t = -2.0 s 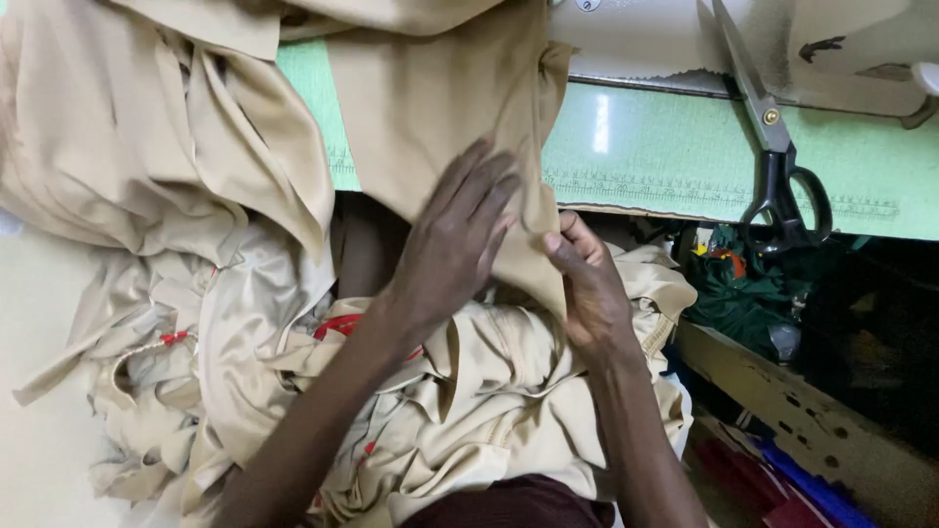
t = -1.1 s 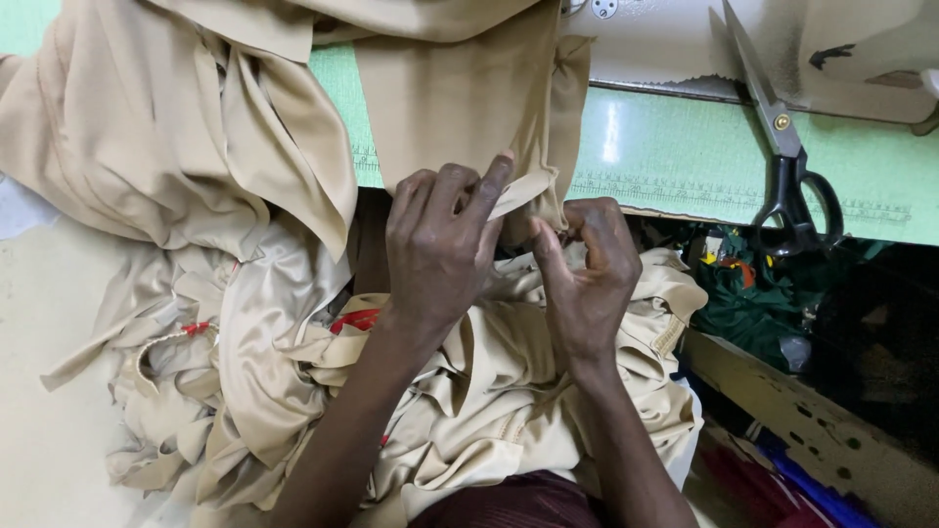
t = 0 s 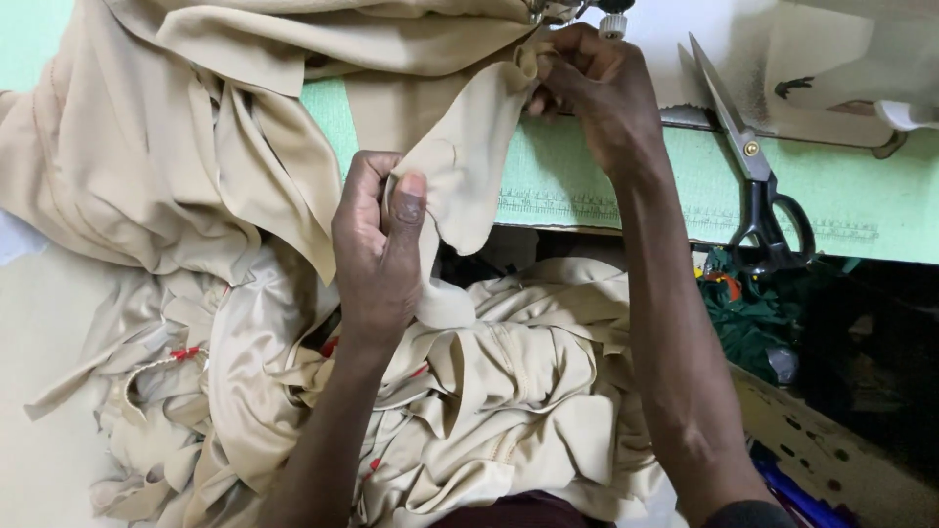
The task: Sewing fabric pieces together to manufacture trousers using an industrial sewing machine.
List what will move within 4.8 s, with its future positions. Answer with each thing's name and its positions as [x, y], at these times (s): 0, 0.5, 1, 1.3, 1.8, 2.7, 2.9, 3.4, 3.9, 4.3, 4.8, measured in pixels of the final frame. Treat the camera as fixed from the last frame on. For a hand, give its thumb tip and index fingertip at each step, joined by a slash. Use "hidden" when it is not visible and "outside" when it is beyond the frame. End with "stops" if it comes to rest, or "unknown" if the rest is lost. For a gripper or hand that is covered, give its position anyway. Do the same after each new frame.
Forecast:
beige trousers with red-trimmed cuffs: [293, 125] [298, 115] [296, 116] [290, 120] [319, 120] [285, 117] [294, 122] [295, 152] [321, 158] [325, 160] [347, 157]
left hand: [415, 174]/[420, 186] [408, 177]/[406, 201] [407, 183]/[411, 199] [391, 164]/[384, 181] [517, 261]/[543, 243] [495, 154]/[505, 131] [263, 58]/outside [482, 316]/[451, 304] [501, 356]/[473, 335] [510, 330]/[493, 308] [545, 146]/[554, 100]
right hand: [534, 63]/[529, 58] [514, 67]/[519, 62] [524, 53]/[540, 50] [541, 38]/[542, 44] [600, 37]/[555, 38] [569, 124]/[545, 98] [574, 124]/[553, 94] [594, 120]/[529, 128] [547, 244]/[545, 232] [545, 228]/[562, 174] [550, 247]/[555, 217]

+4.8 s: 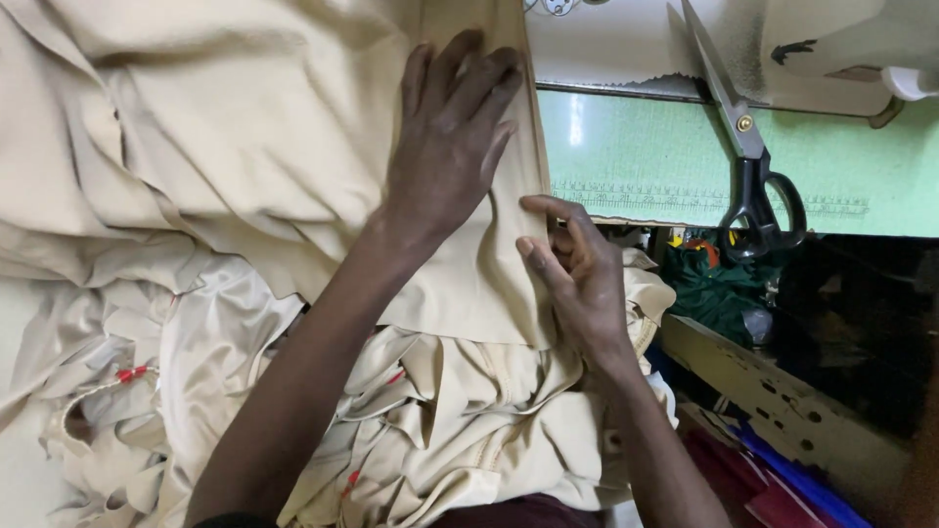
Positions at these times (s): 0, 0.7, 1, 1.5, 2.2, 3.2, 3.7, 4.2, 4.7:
beige trousers with red-trimmed cuffs: [279, 147] [264, 102] [263, 109] [246, 87] [228, 62] [118, 97] [148, 66] outside [112, 170]
left hand: [511, 124]/[518, 71] [486, 55]/[488, 36] [492, 158]/[498, 109] [497, 138]/[504, 87] [481, 78]/[497, 30] outside outside [111, 45]/outside [239, 259]/[250, 198]
right hand: [520, 240]/[525, 205] [474, 211]/[494, 151] [479, 236]/[505, 194] [483, 198]/[506, 160] [508, 137]/[496, 119] [844, 129]/[824, 147] [587, 142]/[580, 127] [592, 145]/[581, 137] [263, 295]/[249, 234]

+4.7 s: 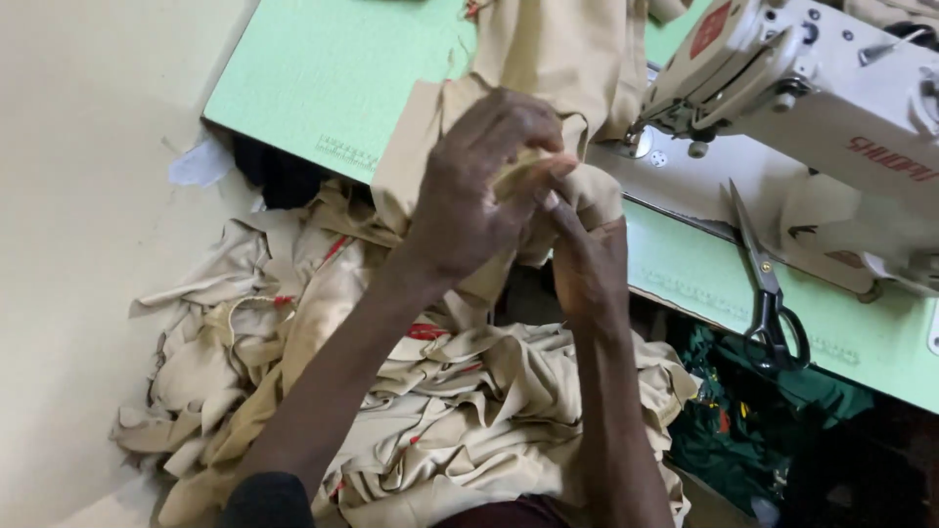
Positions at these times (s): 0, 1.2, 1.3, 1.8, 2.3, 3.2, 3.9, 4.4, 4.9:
beige trousers with red-trimmed cuffs: [521, 132] [476, 252] [485, 255] [497, 257] [515, 247] [504, 233] [462, 250] [459, 231] [449, 221]
left hand: [570, 171]/[566, 158] [513, 138]/[497, 151] [538, 163]/[520, 158] [621, 308]/[622, 288] [604, 302]/[595, 295] [578, 270]/[573, 261] [598, 210]/[617, 172] [611, 174]/[627, 145] [616, 162]/[628, 144]
right hand: [532, 209]/[530, 184] [698, 355]/[699, 343] [700, 342]/[701, 331] [619, 311]/[627, 298] [647, 305]/[660, 292] [632, 289]/[633, 285] [622, 154]/[629, 159] [662, 184]/[643, 146] unknown

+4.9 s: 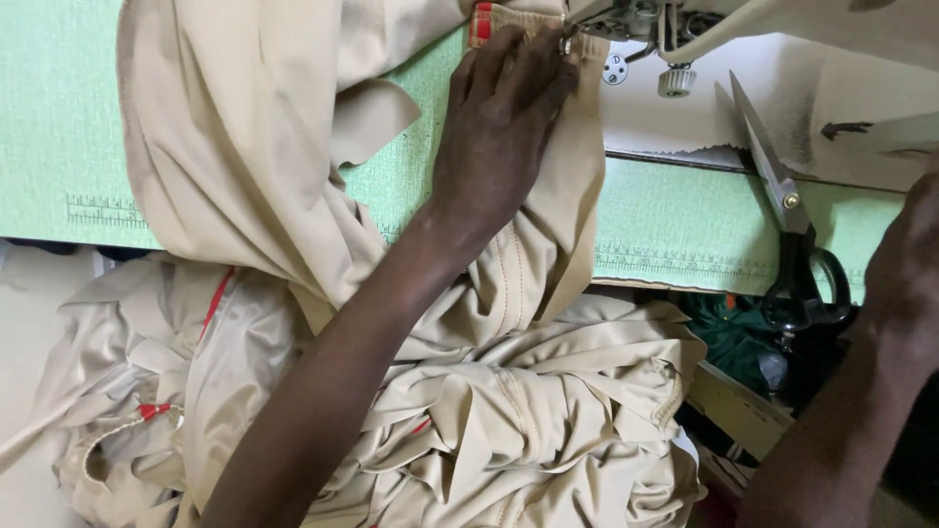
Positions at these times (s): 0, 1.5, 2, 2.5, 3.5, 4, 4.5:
beige trousers with red-trimmed cuffs: [330, 264] [379, 285] [339, 324] [372, 444] [419, 443] [397, 426] [429, 411]

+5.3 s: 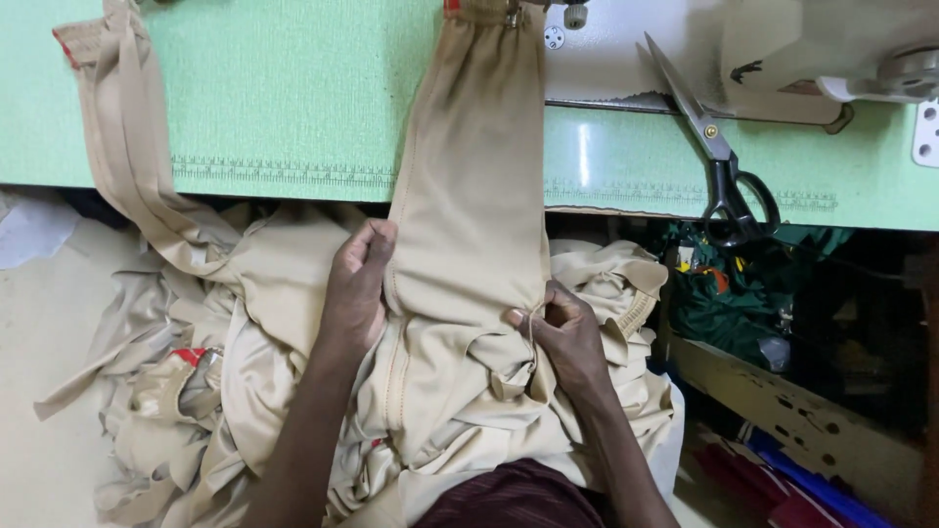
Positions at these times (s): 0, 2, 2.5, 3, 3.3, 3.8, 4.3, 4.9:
beige trousers with red-trimmed cuffs: [418, 308] [446, 182] [433, 137] [400, 188] [326, 170] [353, 169] [339, 176] [335, 134]
right hand: [505, 315]/[525, 316] [507, 176]/[509, 195] [530, 89]/[520, 93] [530, 81]/[534, 60] [519, 281]/[508, 273] [619, 351]/[617, 357] [470, 259]/[476, 250] [575, 131]/[578, 136]

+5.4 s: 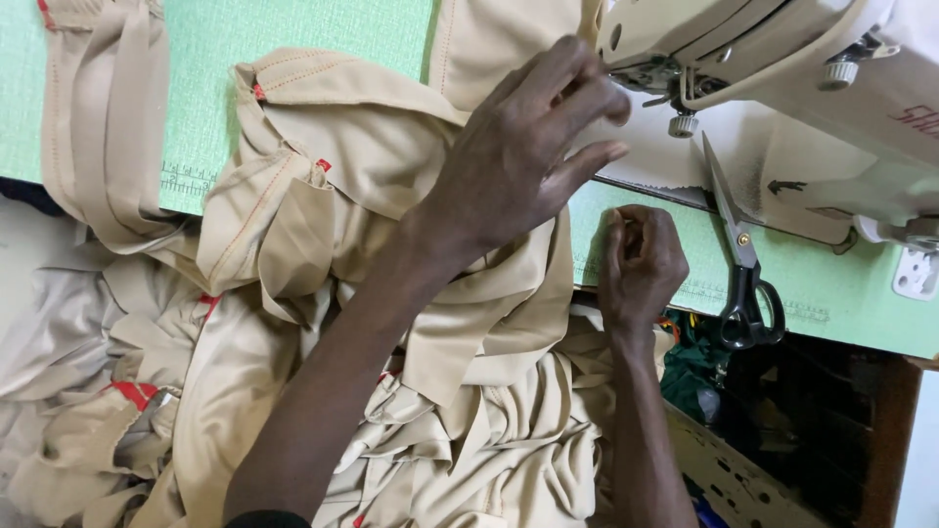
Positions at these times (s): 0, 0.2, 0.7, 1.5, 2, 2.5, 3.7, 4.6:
black-handled tailor's scissors: [744, 255] [744, 255] [744, 255] [744, 255] [744, 255] [744, 255] [744, 255] [598, 371]
left hand: [620, 141]/[617, 105] [693, 70]/[714, 26] [696, 54]/[710, 34] [456, 126]/[450, 128] [455, 145]/[459, 145] [454, 148]/[462, 142] [587, 171]/[599, 166] [585, 148]/[584, 140]
right hand: [619, 212]/[619, 216] [621, 211]/[621, 218] [621, 211]/[621, 219] [621, 127]/[588, 94] [612, 88]/[582, 106] [588, 112]/[560, 136] [777, 249]/[786, 235] [621, 437]/[587, 443]

